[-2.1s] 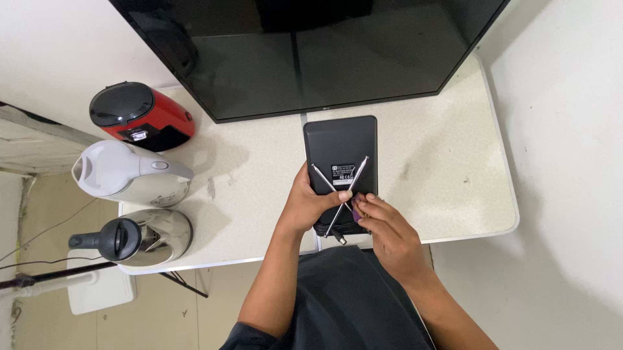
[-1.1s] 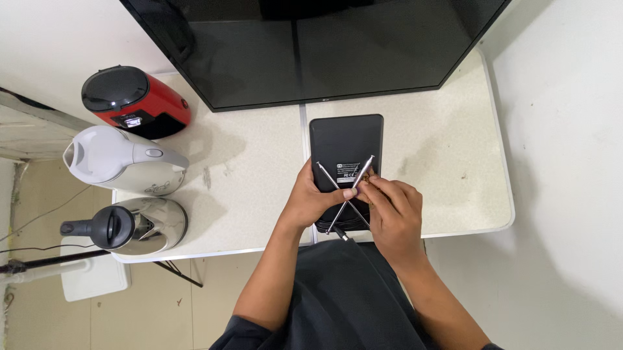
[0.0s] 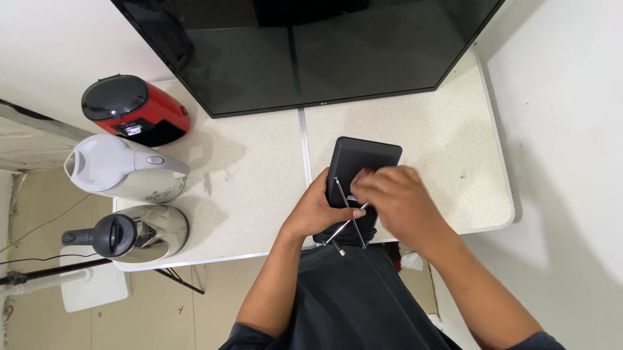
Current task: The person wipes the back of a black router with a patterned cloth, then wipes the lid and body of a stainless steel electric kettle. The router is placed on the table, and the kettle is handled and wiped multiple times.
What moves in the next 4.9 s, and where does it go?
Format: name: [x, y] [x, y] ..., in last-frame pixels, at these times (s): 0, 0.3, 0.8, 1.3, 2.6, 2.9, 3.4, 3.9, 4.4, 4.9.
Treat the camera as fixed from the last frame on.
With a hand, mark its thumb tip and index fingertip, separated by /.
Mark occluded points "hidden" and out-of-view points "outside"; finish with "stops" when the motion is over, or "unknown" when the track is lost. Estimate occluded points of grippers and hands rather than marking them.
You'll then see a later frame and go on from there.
black router with silver antennas: [356, 191] [359, 193] [361, 197] [363, 195] [362, 179] [363, 179] [363, 184] [362, 178] stops
purple patterned cloth: [362, 180] [360, 163] [344, 156] [359, 144] [339, 200] [342, 198] [335, 225] [344, 200] [333, 233] [378, 196]
left hand: [362, 215]/[355, 169] [365, 218]/[357, 168] [371, 222]/[357, 176] [371, 223]/[357, 182] [312, 166]/[352, 162] [312, 164]/[355, 161] [313, 168]/[348, 163] [336, 169]/[352, 166] [331, 166]/[350, 167] [365, 197]/[351, 164]
right hand: [375, 194]/[356, 188] [367, 179]/[354, 176] [363, 173]/[344, 163] [365, 164]/[352, 153] [351, 205]/[336, 192] [351, 210]/[340, 199] [342, 228]/[336, 220] [342, 213]/[340, 200] [331, 232]/[330, 226] [369, 198]/[373, 192]

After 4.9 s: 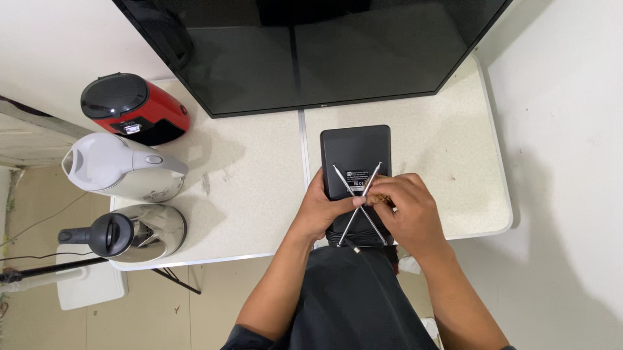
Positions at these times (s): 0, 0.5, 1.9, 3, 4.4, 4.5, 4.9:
black router with silver antennas: [357, 183] [351, 181] [352, 181] [333, 174] [403, 140] [409, 136] [423, 121]
purple patterned cloth: [377, 199] [371, 191] [377, 201] [370, 204] [426, 193] [430, 184] [440, 164]
left hand: [363, 200]/[350, 166] [358, 195]/[343, 163] [361, 196]/[347, 167] [344, 188]/[331, 166] [410, 148]/[396, 132] [412, 143]/[395, 131] [421, 131]/[399, 125]
right hand: [368, 201]/[371, 195] [372, 201]/[371, 190] [379, 210]/[374, 197] [367, 212]/[365, 200] [417, 175]/[411, 177] [421, 168]/[416, 168] [433, 146]/[435, 147]

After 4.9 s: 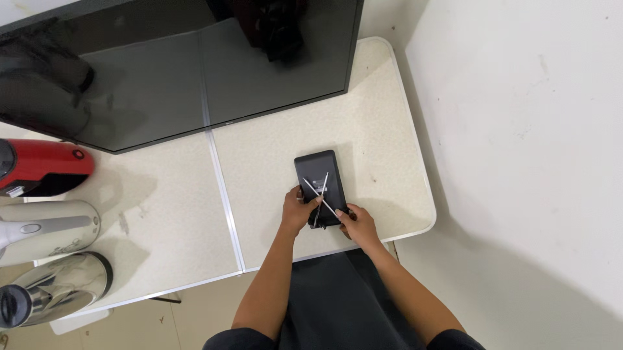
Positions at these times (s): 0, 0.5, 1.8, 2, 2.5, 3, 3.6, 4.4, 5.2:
black router with silver antennas: [321, 188] [336, 162] [364, 120] [363, 119] [361, 120] [361, 137] stops
purple patterned cloth: [348, 227] [361, 198] [380, 169] [379, 171] [375, 174] [374, 195] [336, 230] [283, 244] [264, 247]
stainless steel kettle with black lid: [54, 290] [54, 290] [54, 290] [54, 290] [54, 290] [54, 290] [54, 290] [54, 290] [247, 214]
left hand: [322, 198]/[305, 187] [329, 181]/[315, 169] [356, 169]/[345, 143] [354, 168]/[343, 144] [351, 168]/[339, 143] [326, 217]/[322, 192] [292, 224]/[286, 208] [233, 221]/[230, 213] [230, 211]/[222, 200]
right hand: [337, 211]/[344, 206] [353, 186]/[359, 184] [375, 160]/[387, 154] [373, 160]/[386, 153] [368, 167]/[392, 152] [368, 191]/[385, 178] [332, 227]/[334, 216] [278, 234]/[280, 217] [270, 223]/[273, 208]

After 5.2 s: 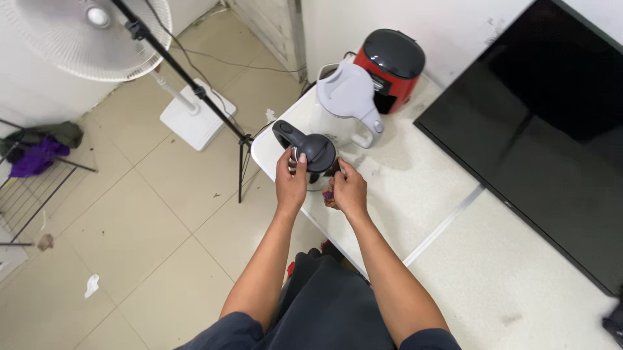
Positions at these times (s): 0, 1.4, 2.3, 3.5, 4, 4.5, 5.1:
purple patterned cloth: [330, 195] [375, 223] [351, 200] hidden [341, 187] [344, 184] [365, 184]
stainless steel kettle with black lid: [316, 161] [329, 219] [336, 212] [367, 219] [350, 222] [345, 221] [360, 215]
left hand: [304, 156]/[292, 147] [327, 226]/[311, 196] [348, 221]/[332, 178] [353, 224]/[341, 179] [349, 220]/[338, 184] [350, 221]/[339, 183] [352, 226]/[340, 180]
right hand: [339, 172]/[340, 159] [373, 203]/[362, 191] [349, 214]/[346, 198] [364, 198]/[351, 180] [349, 198]/[341, 183] [347, 209]/[338, 189] [373, 198]/[364, 182]

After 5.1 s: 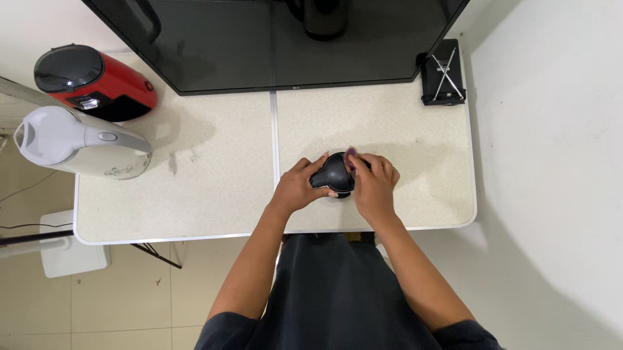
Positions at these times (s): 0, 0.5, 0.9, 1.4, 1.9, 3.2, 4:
purple patterned cloth: [351, 160] [354, 167] [355, 172] [349, 162] [339, 167] [371, 182] [361, 174]
stainless steel kettle with black lid: [339, 173] [340, 173] [341, 172] [338, 172] [340, 172] [349, 175] [353, 177]
left hand: [336, 201]/[328, 154] [337, 199]/[329, 154] [336, 198]/[327, 153] [337, 198]/[327, 152] [339, 196]/[328, 152] [356, 197]/[332, 150] [353, 172]/[326, 143]
right hand: [358, 175]/[351, 158] [362, 178]/[352, 166] [362, 186]/[354, 169] [356, 175]/[348, 160] [345, 176]/[336, 162] [373, 191]/[378, 175] [363, 186]/[360, 175]

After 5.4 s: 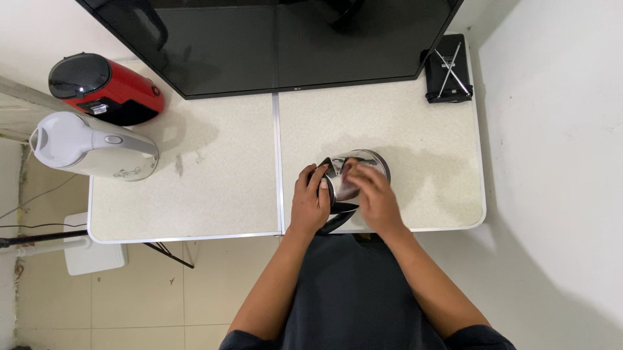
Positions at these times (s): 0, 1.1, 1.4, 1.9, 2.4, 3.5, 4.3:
purple patterned cloth: [349, 173] [363, 175] [367, 181] [373, 179] [346, 169] [349, 173] [365, 167]
left hand: [323, 181]/[325, 165] [328, 184]/[327, 163] [321, 179]/[323, 161] [324, 177]/[328, 162] [328, 170]/[332, 158] [324, 166]/[328, 154] [315, 168]/[321, 156]
right hand: [362, 188]/[351, 179] [363, 179]/[359, 166] [370, 182]/[362, 163] [377, 172]/[371, 154] [350, 183]/[343, 166] [354, 180]/[349, 168] [370, 172]/[360, 158]

